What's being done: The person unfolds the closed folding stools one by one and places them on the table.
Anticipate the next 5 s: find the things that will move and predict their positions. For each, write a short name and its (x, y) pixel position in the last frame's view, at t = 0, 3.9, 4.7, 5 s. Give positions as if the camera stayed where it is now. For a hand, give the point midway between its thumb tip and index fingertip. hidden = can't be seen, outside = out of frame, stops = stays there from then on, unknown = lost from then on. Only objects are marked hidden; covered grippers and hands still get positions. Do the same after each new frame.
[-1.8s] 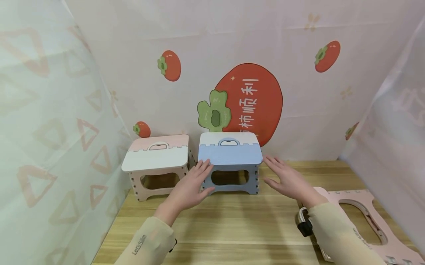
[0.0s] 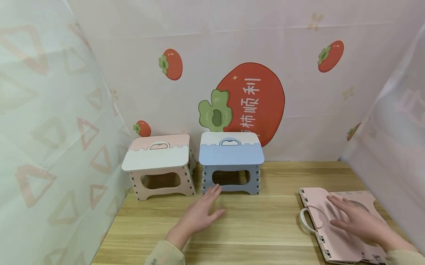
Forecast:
pink and white folding stool: (340, 227) hidden (335, 221) (335, 219)
left hand: (220, 200) (269, 210) (275, 212) (275, 212)

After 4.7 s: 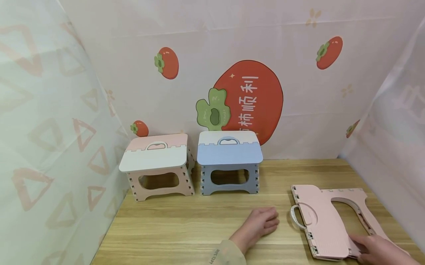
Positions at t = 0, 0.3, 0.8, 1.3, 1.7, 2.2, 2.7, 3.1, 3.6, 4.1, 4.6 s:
pink and white folding stool: (335, 222) (335, 222) (333, 222) (333, 222) (333, 222) (333, 222) (332, 222) (330, 223) (326, 223) stops
left hand: (274, 211) (274, 211) (278, 213) (282, 216) (284, 216) (285, 215) (285, 215) (284, 216) (284, 219) stops
right hand: (351, 251) (351, 251) (349, 252) (349, 254) (350, 255) (348, 251) (347, 251) (346, 252) (344, 251) stops

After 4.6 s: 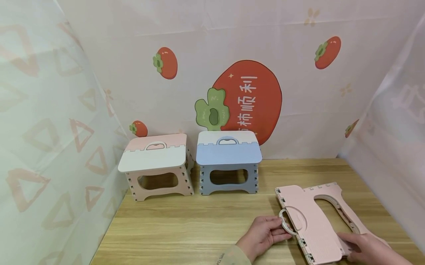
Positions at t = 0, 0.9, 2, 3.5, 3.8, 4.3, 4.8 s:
pink and white folding stool: (322, 222) (320, 220) (316, 217) (311, 213) (310, 212) (308, 211) (306, 209)
left hand: (283, 221) (281, 218) (279, 211) (278, 205) (277, 203) (277, 200) (276, 197)
right hand: (338, 248) (337, 246) (334, 244) (331, 241) (330, 241) (328, 240) (325, 239)

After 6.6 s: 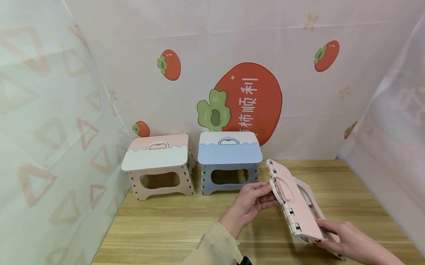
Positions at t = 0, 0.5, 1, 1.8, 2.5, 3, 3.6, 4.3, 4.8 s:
pink and white folding stool: (299, 205) (297, 204) (296, 203) (293, 202) (291, 202) (290, 201) (289, 202) (288, 202) (286, 201)
left hand: (273, 187) (273, 185) (274, 182) (275, 178) (272, 172) (272, 170) (275, 168) stops
right hand: (313, 235) (310, 236) (308, 237) (303, 234) (299, 233) (296, 232) (295, 235) (290, 236) (288, 237)

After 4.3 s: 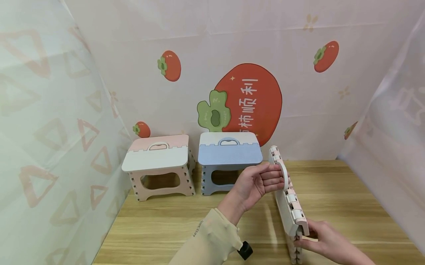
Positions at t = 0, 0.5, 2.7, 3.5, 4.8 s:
left hand: (275, 167) (275, 167) (278, 166) (262, 184) (277, 228)
right hand: (290, 237) (288, 237) (282, 237) (281, 237) (281, 234)

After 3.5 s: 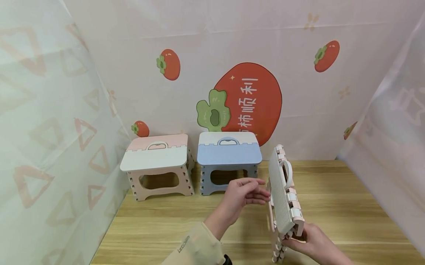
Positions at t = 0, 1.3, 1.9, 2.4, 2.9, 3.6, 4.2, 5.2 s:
pink and white folding stool: (282, 202) (282, 202) (283, 202) (284, 202) (284, 202) (286, 201) (288, 200) (291, 200)
left hand: (261, 184) (277, 229) (280, 233) (283, 234) (282, 234) (279, 232) stops
right hand: (281, 237) (280, 234) (280, 236) (280, 237) (282, 236) (289, 234) (296, 236) (303, 232)

